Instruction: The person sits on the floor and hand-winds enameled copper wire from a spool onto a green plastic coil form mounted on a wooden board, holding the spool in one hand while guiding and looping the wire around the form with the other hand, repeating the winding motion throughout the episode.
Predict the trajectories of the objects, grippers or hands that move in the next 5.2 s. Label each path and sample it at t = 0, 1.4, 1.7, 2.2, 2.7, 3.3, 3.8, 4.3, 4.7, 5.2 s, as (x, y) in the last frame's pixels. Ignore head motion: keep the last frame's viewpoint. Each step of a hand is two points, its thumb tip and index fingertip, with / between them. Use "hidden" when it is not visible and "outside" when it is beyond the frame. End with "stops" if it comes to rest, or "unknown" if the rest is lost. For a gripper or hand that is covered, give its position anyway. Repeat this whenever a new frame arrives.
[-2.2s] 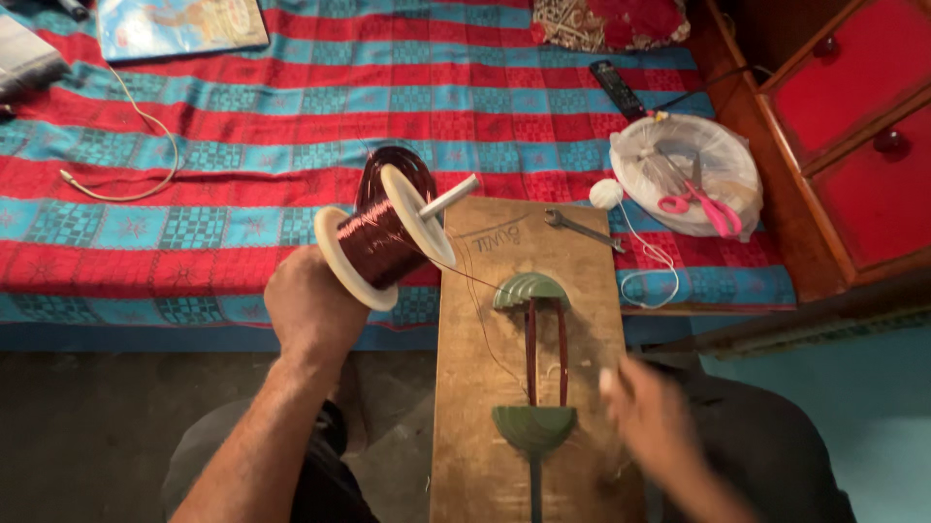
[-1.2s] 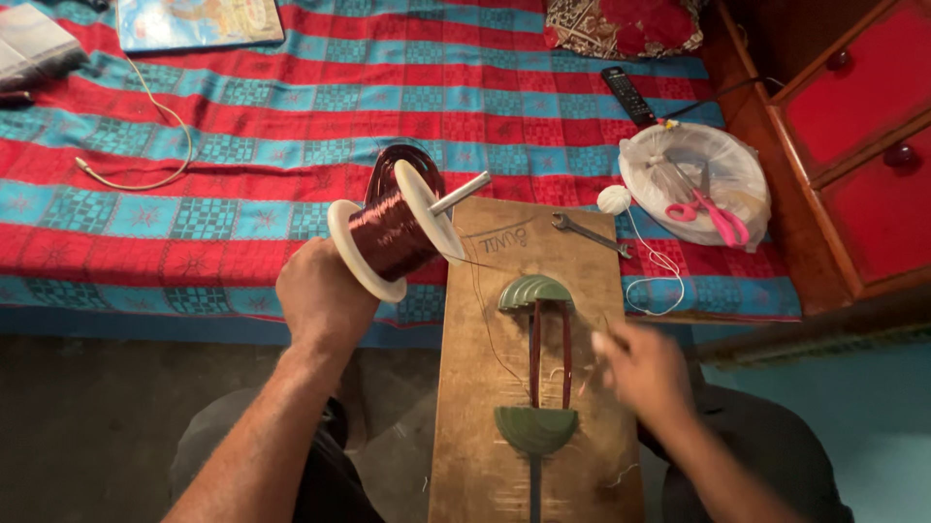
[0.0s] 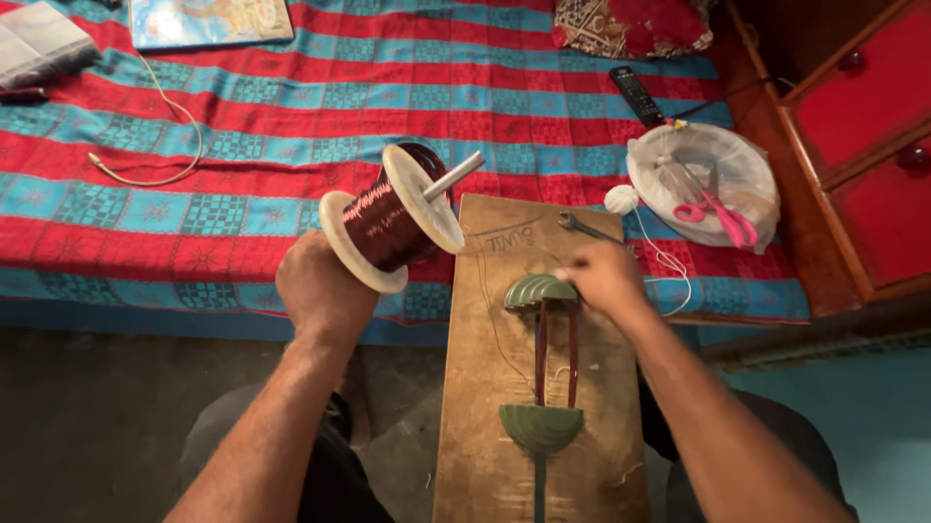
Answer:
white spool of copper wire on a metal rod: (390, 222) (426, 261) (399, 234) (395, 233) (403, 239) (414, 258) (398, 231) (415, 258) (404, 232) (421, 260)
left hand: (391, 259)/(357, 250) (407, 293)/(393, 260) (395, 270)/(371, 252) (389, 269)/(368, 251) (394, 274)/(370, 257) (394, 291)/(381, 258) (391, 266)/(360, 253) (395, 290)/(377, 269) (399, 270)/(372, 244) (402, 287)/(385, 261)
right hand: (553, 269)/(565, 273) (513, 470)/(507, 451) (611, 416)/(616, 425) (513, 358)/(511, 359) (615, 359)/(618, 367) (507, 467)/(507, 446) (567, 271)/(578, 274) (514, 476)/(517, 465) (580, 284)/(596, 301) (516, 478)/(512, 467)

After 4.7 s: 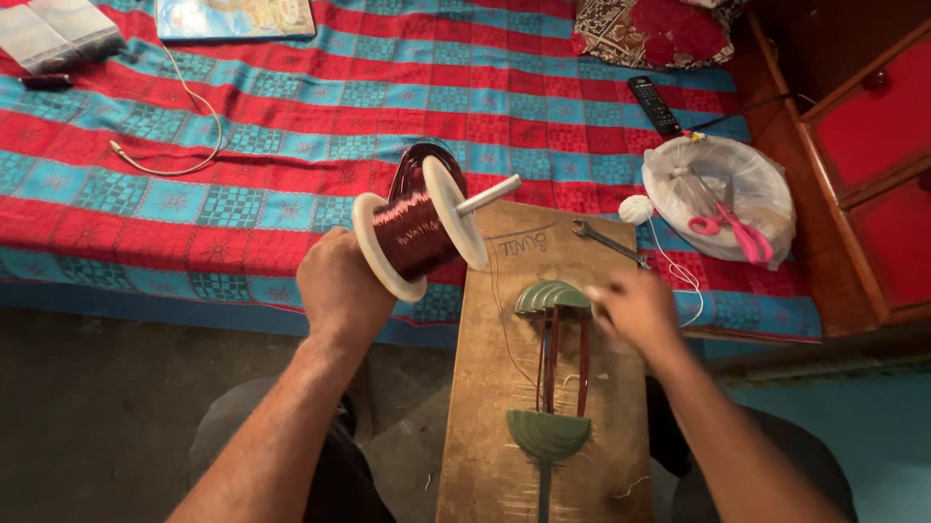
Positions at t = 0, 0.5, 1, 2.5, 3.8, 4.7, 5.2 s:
white spool of copper wire on a metal rod: (417, 232) (433, 262) (417, 231) (417, 242) (400, 224) (391, 222) (419, 257)
left hand: (412, 270)/(386, 243) (413, 287)/(398, 260) (409, 266)/(385, 251) (403, 280)/(385, 253) (397, 257)/(369, 240) (388, 251)/(356, 242) (402, 286)/(381, 262)
right hand: (590, 293)/(605, 310) (519, 485)/(515, 473) (556, 275)/(568, 277) (574, 456)/(590, 471) (565, 278)/(580, 287) (578, 288)/(595, 292) (515, 480)/(514, 453)

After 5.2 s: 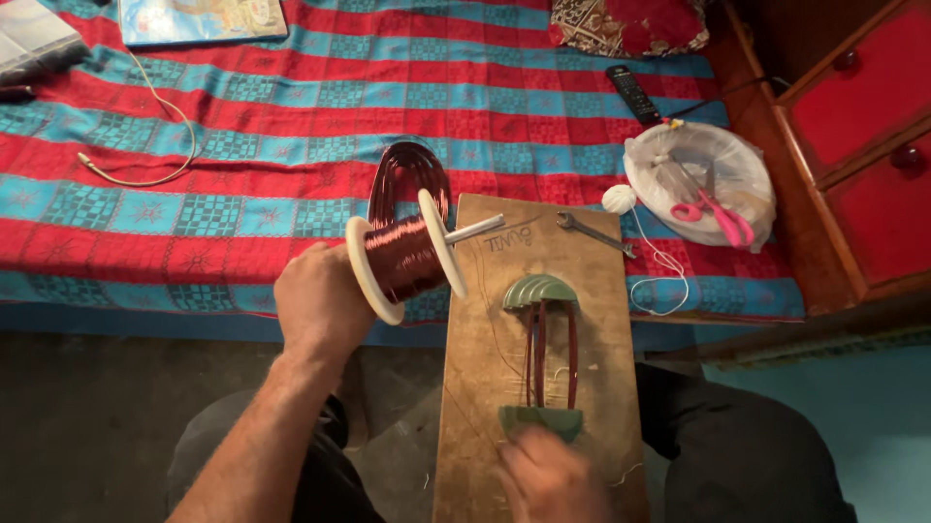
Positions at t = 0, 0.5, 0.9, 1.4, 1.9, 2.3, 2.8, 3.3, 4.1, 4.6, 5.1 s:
white spool of copper wire on a metal rod: (404, 257) (387, 228) (403, 251) (393, 231) (413, 257) (396, 232) (391, 239) (396, 233) (404, 242) (393, 231) (401, 232)
left hand: (388, 287)/(365, 263) (386, 261)/(352, 253) (391, 281)/(369, 250) (388, 264)/(358, 249) (392, 285)/(373, 265) (389, 265)/(363, 256) (386, 276)/(358, 256) (388, 262)/(359, 256) (391, 278)/(370, 264) (387, 266)/(358, 250) (396, 266)/(370, 256)
right hand: (511, 474)/(509, 448) (553, 273)/(571, 276) (514, 457)/(511, 446) (573, 283)/(586, 296) (507, 467)/(508, 452) (601, 328)/(605, 341) (509, 430)/(503, 422) (590, 307)/(597, 315) (605, 426)/(614, 435) (505, 327)/(500, 329) (604, 425)/(612, 432)

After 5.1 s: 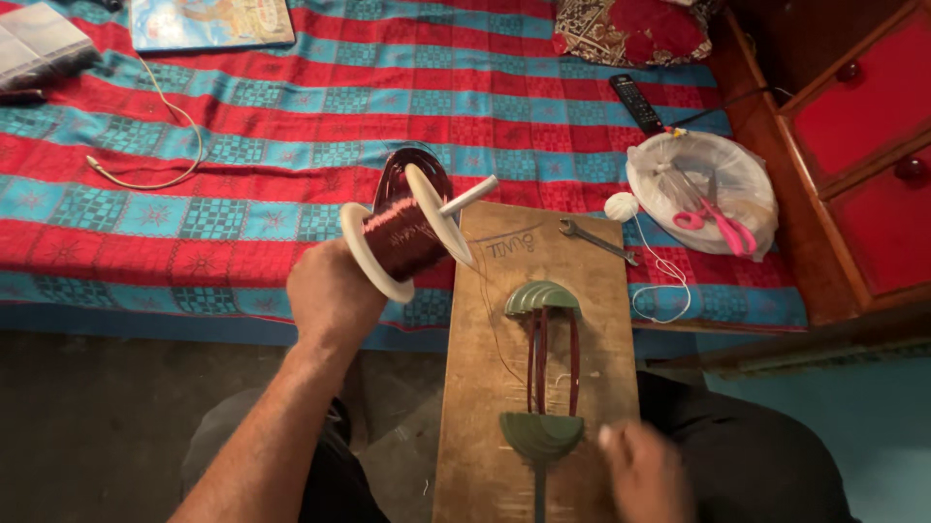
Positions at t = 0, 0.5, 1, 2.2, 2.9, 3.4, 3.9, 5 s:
white spool of copper wire on a metal rod: (404, 237) (392, 229) (395, 236) (388, 228) (407, 250) (375, 222) (395, 241) (398, 239)
left hand: (398, 271)/(373, 260) (394, 265)/(362, 241) (391, 272)/(363, 261) (389, 263)/(356, 258) (395, 286)/(377, 267) (376, 255)/(340, 248) (387, 277)/(364, 263) (387, 274)/(359, 263)
right hand: (605, 432)/(613, 440) (505, 338)/(503, 337) (595, 437)/(604, 446) (574, 295)/(591, 311) (578, 460)/(581, 458) (516, 305)/(505, 307) (587, 450)/(598, 461) (606, 380)/(614, 389)

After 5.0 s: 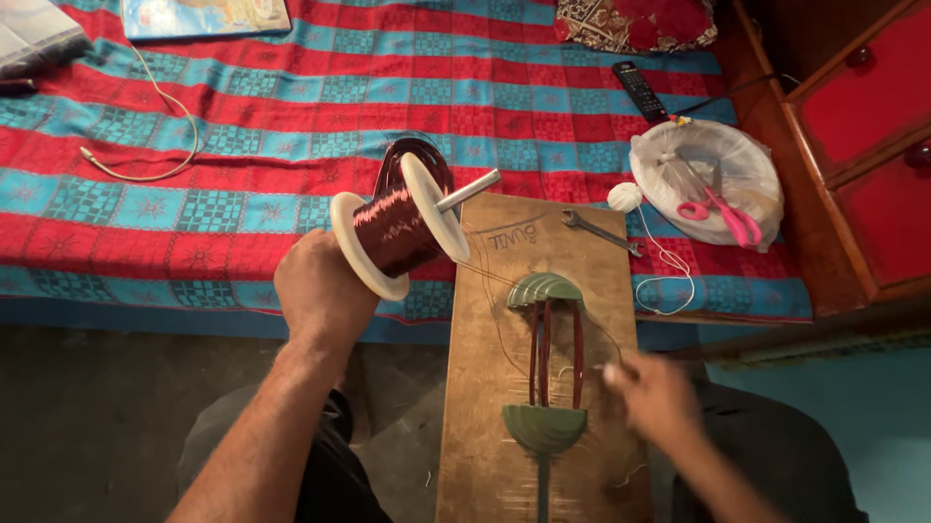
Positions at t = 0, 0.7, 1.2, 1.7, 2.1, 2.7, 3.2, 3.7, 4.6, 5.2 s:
white spool of copper wire on a metal rod: (399, 231) (420, 253) (383, 217) (417, 254) (393, 223) (408, 250) (396, 224) (409, 250) (403, 244) (390, 220)
left hand: (387, 267)/(359, 255) (397, 283)/(385, 253) (390, 245)/(354, 222) (393, 280)/(386, 251) (387, 256)/(356, 249) (393, 281)/(374, 259) (391, 259)/(361, 241) (392, 273)/(376, 254) (394, 274)/(370, 251) (390, 252)/(354, 240)
right hand: (608, 372)/(616, 381) (522, 478)/(521, 465) (544, 266)/(555, 267) (510, 480)/(520, 460) (582, 287)/(591, 300) (516, 482)/(522, 463) (547, 268)/(562, 261) (511, 483)/(522, 473) (513, 459)/(510, 448) (538, 270)/(553, 262)

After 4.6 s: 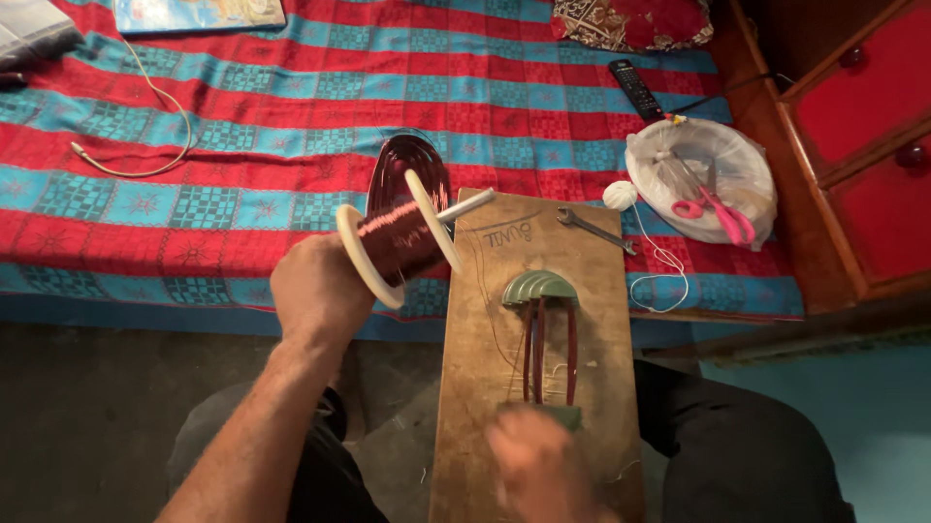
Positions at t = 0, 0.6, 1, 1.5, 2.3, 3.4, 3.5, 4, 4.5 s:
white spool of copper wire on a metal rod: (399, 241) (385, 217) (407, 246) (399, 230) (401, 233) (390, 224) (389, 222) (383, 236) (390, 226)
left hand: (389, 271)/(365, 248) (385, 249)/(349, 237) (396, 277)/(372, 255) (392, 261)/(366, 240) (391, 266)/(367, 256) (383, 258)/(355, 250) (385, 252)/(357, 235) (369, 266)/(347, 249) (382, 261)/(353, 254)
right hand: (507, 456)/(504, 445) (533, 268)/(548, 260) (504, 465)/(502, 449) (571, 285)/(583, 294) (596, 427)/(604, 437) (606, 384)/(615, 395) (592, 314)/(600, 331) (513, 430)/(497, 418) (600, 335)/(601, 341)

